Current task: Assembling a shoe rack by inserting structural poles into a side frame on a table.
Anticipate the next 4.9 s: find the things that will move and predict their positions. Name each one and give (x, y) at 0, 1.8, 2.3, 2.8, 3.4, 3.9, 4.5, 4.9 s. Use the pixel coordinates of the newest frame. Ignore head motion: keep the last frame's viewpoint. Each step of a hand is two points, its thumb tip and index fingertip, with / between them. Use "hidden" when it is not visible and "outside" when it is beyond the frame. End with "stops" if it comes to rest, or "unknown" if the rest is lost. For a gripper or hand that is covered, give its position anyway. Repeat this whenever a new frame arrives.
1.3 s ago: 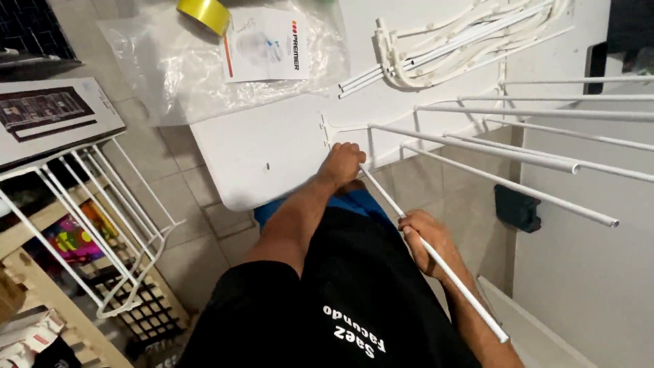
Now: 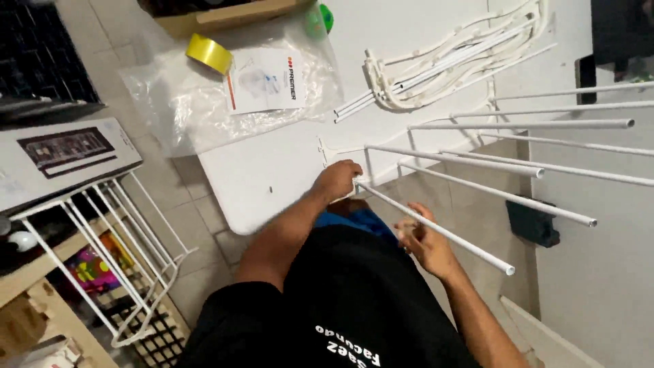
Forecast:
white wavy plastic side frame: hidden outside outside outside (644, 185) (631, 171) (647, 203) (640, 198)
white metal pole: (434, 227) (447, 236) (447, 236) (447, 236) (447, 236) (447, 236) (447, 236) (464, 233)
white side frame with poles: (429, 143) (449, 155) (449, 155) (449, 155) (449, 155) (465, 172) (496, 218) (538, 285)
left hand: (354, 172)/(360, 173) outside outside (498, 246)/(507, 228) (518, 158)/(522, 134) (516, 142)/(517, 124) (558, 164)/(539, 179) (478, 286)/(520, 253)

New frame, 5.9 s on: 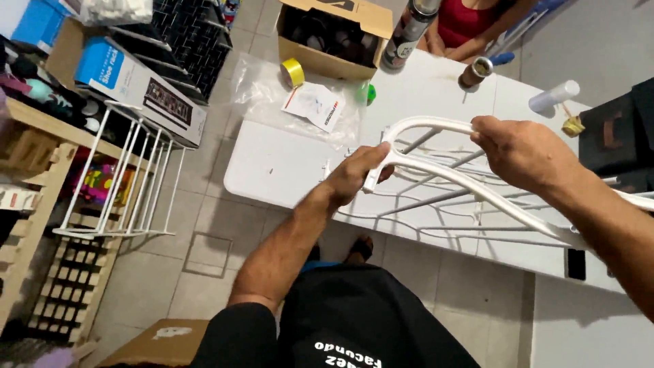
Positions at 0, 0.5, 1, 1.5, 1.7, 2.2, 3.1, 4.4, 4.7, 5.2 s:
white wavy plastic side frame: (511, 186) (511, 188) (522, 194) (520, 190) (512, 189) (513, 189) (539, 182) (522, 182) (527, 179) (531, 180)
white side frame with poles: (407, 209) (407, 209) (407, 209) (424, 197) (422, 196) (434, 188) (431, 189) (428, 191) (434, 188) (398, 186)
left hand: (385, 145)/(378, 176) (387, 155)/(391, 178) (430, 180)/(443, 160) (435, 133)/(417, 128) (449, 112)/(438, 138) (448, 123)/(434, 122) (497, 146)/(495, 159) (525, 130)/(529, 155) (451, 169)/(472, 166) (470, 193)/(458, 198)
right hand: (477, 136)/(485, 140) (478, 138)/(479, 135) (477, 138)/(466, 126) (479, 138)/(464, 124) (476, 137)/(461, 124) (506, 168)/(521, 158) (521, 150)/(529, 142) (510, 155)/(528, 147) (486, 207)/(494, 176) (480, 197)/(475, 175)

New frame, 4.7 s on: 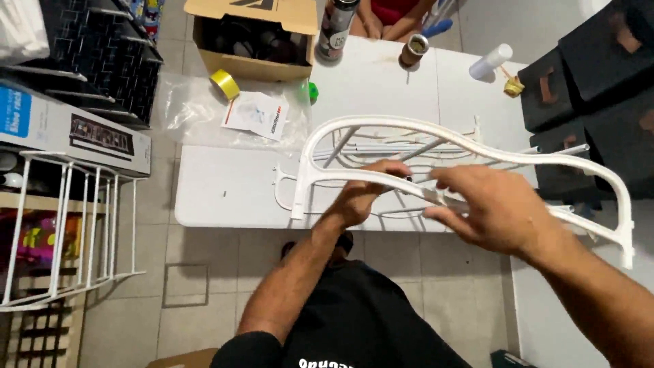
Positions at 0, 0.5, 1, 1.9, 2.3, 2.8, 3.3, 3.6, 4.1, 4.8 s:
white wavy plastic side frame: (465, 174) (468, 175) (466, 176) (445, 170) (438, 170) (447, 177) (445, 175) (453, 178) (454, 179) (450, 175)
white side frame with poles: (376, 201) (343, 202) (340, 202) (374, 198) (389, 195) (416, 197) (406, 191) (415, 187) (417, 188) (409, 187)
left hand: (390, 178)/(410, 169) (413, 197)/(405, 201) (410, 193)/(412, 202) (401, 237)/(401, 216) (498, 172)/(506, 147) (531, 168)/(535, 143) (514, 159)/(523, 160) (528, 155)/(526, 164) (535, 158)/(531, 169) (526, 165)/(517, 171)
right hand: (431, 208)/(434, 175) (425, 199)/(415, 178) (421, 201)/(425, 183) (531, 160)/(533, 138) (538, 167)/(527, 142) (537, 165)/(529, 151) (538, 164)/(534, 153) (541, 165)/(536, 154) (545, 168)/(540, 155) (545, 161)/(542, 150)

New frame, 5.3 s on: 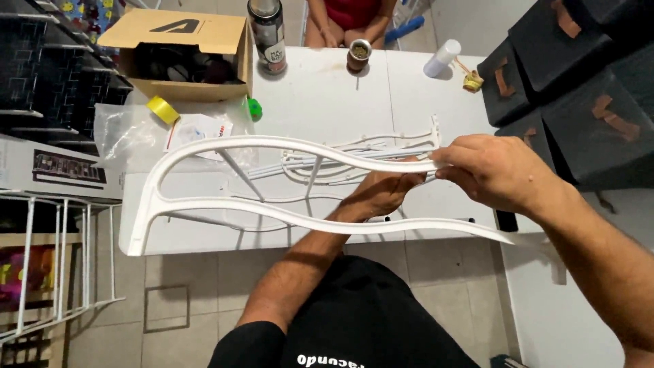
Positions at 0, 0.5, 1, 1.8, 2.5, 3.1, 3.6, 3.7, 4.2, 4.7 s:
white wavy plastic side frame: (347, 194) (347, 192) (348, 189) (351, 192) (354, 194) (355, 190) (352, 186) (349, 191) (342, 186) (351, 176)
left hand: (420, 173)/(420, 183) (418, 168)/(422, 175) (413, 167)/(417, 176) (382, 236)/(383, 236) (380, 239)/(382, 237) (374, 243)/(393, 219) (425, 154)/(419, 176) (427, 157)/(420, 177) (365, 179)/(378, 166) (447, 179)/(454, 158)
right hand: (442, 174)/(438, 161) (431, 174)/(439, 160) (423, 177)/(441, 161) (395, 235)/(394, 221) (399, 234)/(407, 225) (425, 187)/(419, 167) (436, 168)/(433, 136) (444, 169)/(440, 131) (496, 155)/(489, 139) (510, 162)/(510, 153)

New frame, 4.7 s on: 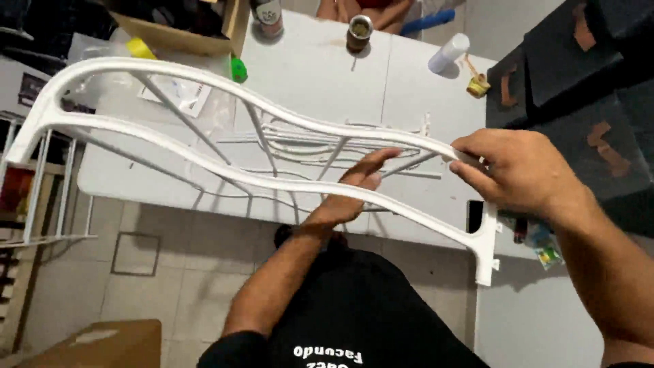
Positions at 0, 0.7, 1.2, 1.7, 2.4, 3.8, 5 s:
white wavy plastic side frame: (286, 151) (273, 145) (267, 147) (265, 151) (259, 143) (267, 151) (263, 146)
left hand: (381, 172)/(399, 152) (437, 153)/(439, 167) (450, 145)/(446, 152) (394, 222)/(407, 212) (396, 213)/(405, 220) (377, 194)/(393, 203) (446, 162)/(452, 166)
right hand: (454, 166)/(459, 158) (453, 161)/(455, 151) (447, 162)/(458, 121) (409, 228)/(416, 206) (407, 222)/(401, 190) (430, 213)/(421, 175) (454, 165)/(462, 154)

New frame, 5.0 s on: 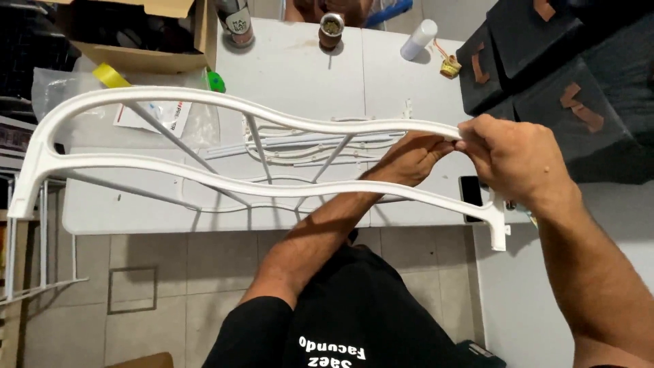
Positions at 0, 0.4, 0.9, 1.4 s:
left hand: (455, 143)/(458, 146) (454, 145)/(457, 147) (458, 127)/(445, 143) (407, 171)/(412, 182)
right hand: (462, 145)/(468, 133) (462, 145)/(467, 133) (457, 147)/(465, 109) (410, 200)/(416, 191)

